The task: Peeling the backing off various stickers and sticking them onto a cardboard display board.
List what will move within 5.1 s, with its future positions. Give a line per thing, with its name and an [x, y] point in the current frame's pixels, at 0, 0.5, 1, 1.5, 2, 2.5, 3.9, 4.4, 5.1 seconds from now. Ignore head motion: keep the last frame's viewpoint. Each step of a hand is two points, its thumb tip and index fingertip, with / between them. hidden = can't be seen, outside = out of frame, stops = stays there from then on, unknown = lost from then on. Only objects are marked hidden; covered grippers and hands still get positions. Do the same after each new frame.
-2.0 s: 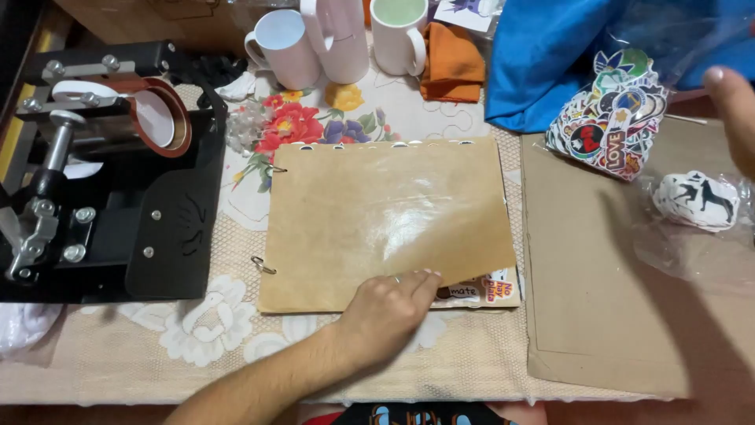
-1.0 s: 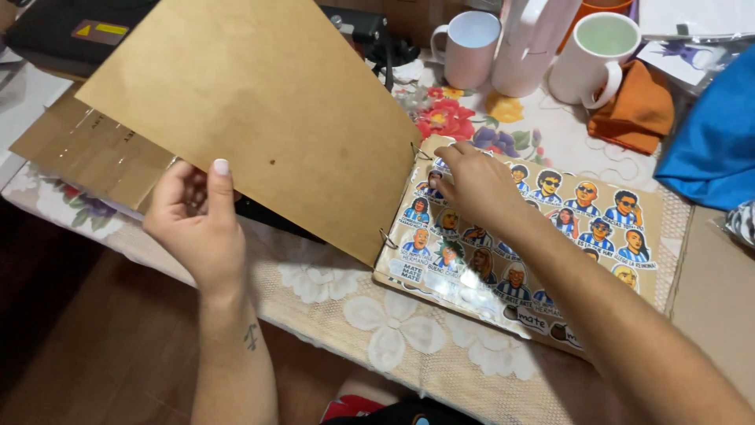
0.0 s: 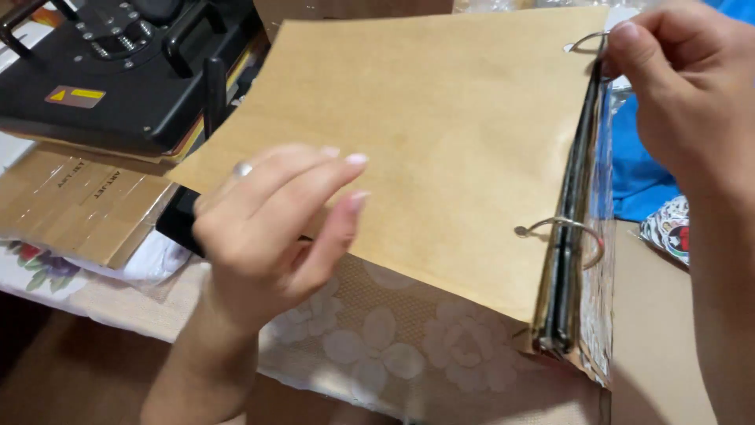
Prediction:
ring-bound kraft sticker album: [566, 201] [525, 207] [500, 211] [516, 266] [488, 259] [473, 247] [462, 244] stops
white stormtrooper sticker: hidden hidden hidden hidden [583, 322] [571, 295] [551, 296] [553, 298] [554, 286]
white stormtrooper sticker: hidden hidden hidden hidden [543, 305] [533, 286] [525, 292] stops
red and yellow 'No hay plata' sticker: hidden hidden hidden hidden [578, 353] [569, 325] [552, 319] stops
left hand: [353, 200]/[351, 165] [566, 212]/[554, 114] [493, 327]/[492, 308] [529, 380]/[546, 361] [559, 343]/[576, 342] [513, 286]/[556, 299] [524, 330]/[537, 276] stops

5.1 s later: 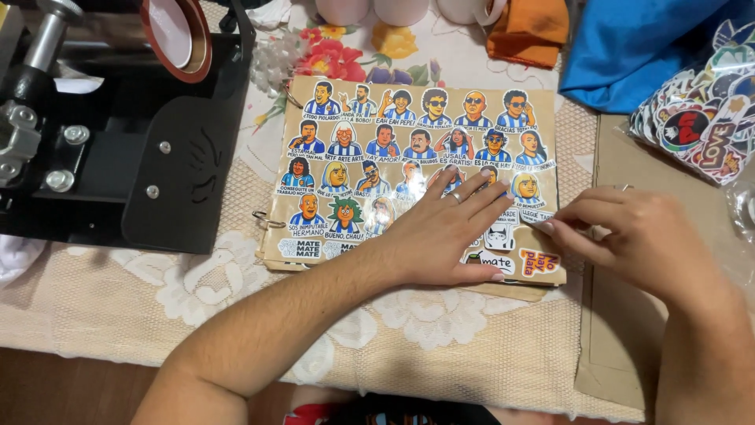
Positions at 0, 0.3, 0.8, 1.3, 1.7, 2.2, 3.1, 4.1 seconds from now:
white stormtrooper sticker: [537, 221] [572, 208] [502, 210] [494, 208] [489, 210] [503, 212] [492, 225] [497, 196]
left hand: [502, 276]/[512, 199] [502, 279]/[510, 199] [487, 211]/[491, 211] [480, 213]/[488, 213] [478, 214]/[484, 217] [478, 207]/[485, 210] [478, 226]/[477, 240] [496, 218]/[479, 243]
right hand: [549, 229]/[560, 228] [588, 201]/[595, 211] [519, 199]/[526, 194] [516, 229]/[501, 211] [509, 224]/[498, 213] [530, 211]/[550, 181] [510, 225]/[523, 189] [503, 217]/[514, 201]

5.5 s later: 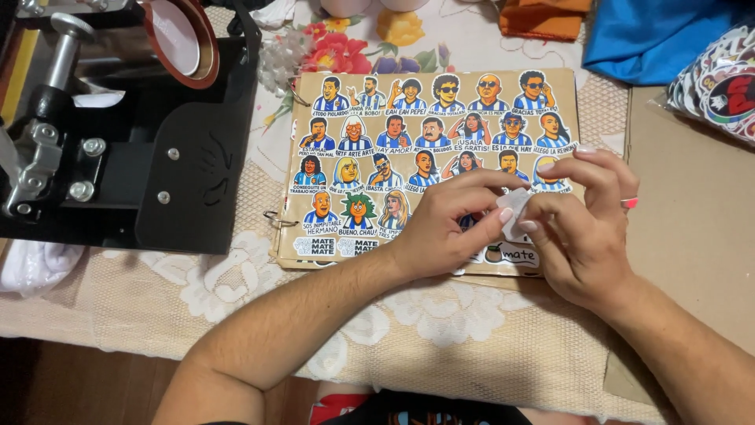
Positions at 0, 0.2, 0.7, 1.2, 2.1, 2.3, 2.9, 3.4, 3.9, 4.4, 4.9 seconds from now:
white stormtrooper sticker: [513, 209] [514, 209] [515, 207] [512, 206] [502, 199] [502, 198] [512, 188] [509, 221] [513, 220] [515, 222] [509, 221]
left hand: [506, 212]/[504, 227] [507, 211]/[508, 226] [504, 207]/[512, 208] [503, 214]/[505, 222] [491, 193]/[489, 211] [485, 191]/[483, 208] [491, 197]/[498, 190] [497, 207]/[506, 199] [489, 205]/[504, 198] stops
right hand: [534, 215]/[531, 214] [532, 216]/[528, 215] [527, 212]/[526, 196] [527, 216]/[527, 215] [517, 219]/[524, 216] [519, 220]/[523, 218] [585, 201]/[582, 152] [534, 208]/[542, 157] [585, 178]/[567, 177] [564, 179]/[536, 175] [529, 211]/[520, 210]

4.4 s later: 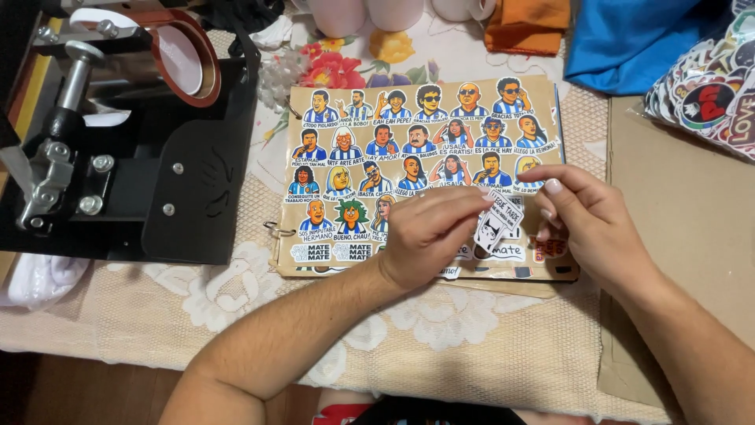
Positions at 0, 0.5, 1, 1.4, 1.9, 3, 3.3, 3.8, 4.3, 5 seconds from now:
white stormtrooper sticker: [498, 222] [494, 222] [677, 197] stops
white stormtrooper sticker: [503, 223] [503, 223] [503, 223] [503, 223] [501, 216] [499, 193] [492, 197] [495, 204] [500, 195] [484, 197]
left hand: [476, 211]/[488, 202] [476, 210]/[489, 203] [481, 208]/[493, 179] [517, 280]/[497, 156] [511, 281]/[495, 156] [486, 206]/[490, 207] [490, 207]/[498, 208] [490, 211]/[489, 227] [482, 200]/[488, 206] [492, 211]/[490, 221]
right hand: [547, 183]/[521, 181] [516, 215]/[509, 215] [686, 178]/[697, 172] [517, 261]/[510, 208] [514, 232]/[523, 230] [517, 201]/[523, 206] [517, 206]/[516, 194] [509, 210]/[516, 205] [525, 198]/[522, 205] [512, 207]/[522, 191]

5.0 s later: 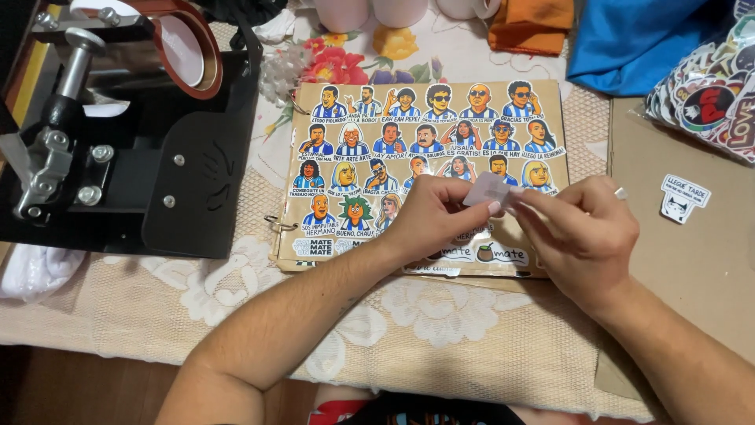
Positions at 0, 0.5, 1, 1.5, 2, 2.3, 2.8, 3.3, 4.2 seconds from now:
white stormtrooper sticker: [491, 192] [492, 197] [495, 199] [490, 201] [495, 206] [493, 205] [495, 211] [498, 214] [500, 208]
left hand: [497, 207]/[495, 217] [496, 217]/[459, 229] [492, 214]/[475, 229] [493, 219]/[470, 232] [496, 222]/[467, 234] [498, 223]/[464, 233] [493, 226]/[462, 232] [491, 228]/[461, 236] [492, 221]/[483, 231]
right hand: [517, 203]/[527, 188] [513, 205]/[516, 200] [537, 198]/[530, 186] [512, 213]/[517, 204] [523, 202]/[513, 207] [509, 216]/[516, 208] [517, 208]/[516, 209] [520, 204]/[520, 207] [577, 162]/[569, 164]

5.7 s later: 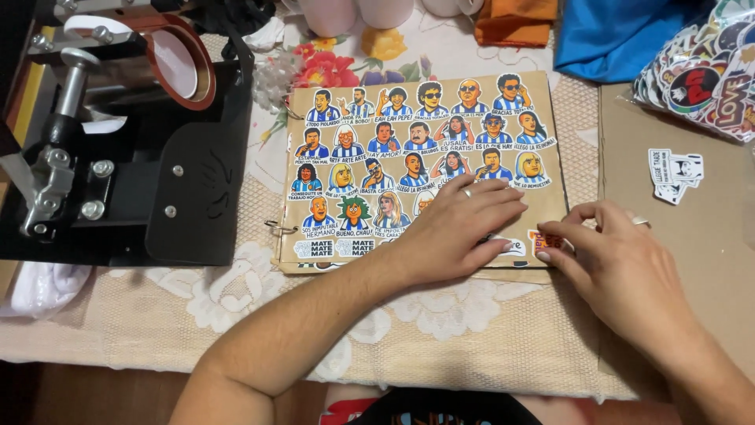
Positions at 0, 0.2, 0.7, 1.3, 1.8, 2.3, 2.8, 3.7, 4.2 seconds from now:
red and yellow 'No hay plata' sticker: [546, 243] [546, 244] [548, 243] [550, 245] [551, 235] [503, 233] [454, 230] [447, 205] [437, 211]
left hand: [508, 242]/[524, 209] [507, 248]/[522, 207] [507, 249]/[523, 206] [520, 284]/[521, 225] [544, 271]/[523, 221] [504, 255]/[476, 271] [442, 212]/[437, 236] [444, 212]/[448, 203] [441, 212]/[450, 208]
right hand: [545, 255]/[544, 229] [545, 255]/[551, 242] [539, 262]/[541, 247] [567, 234]/[570, 235] [575, 212]/[556, 223] [520, 232]/[508, 238] [591, 210]/[598, 217] [467, 196]/[469, 188] [453, 206]/[448, 204]

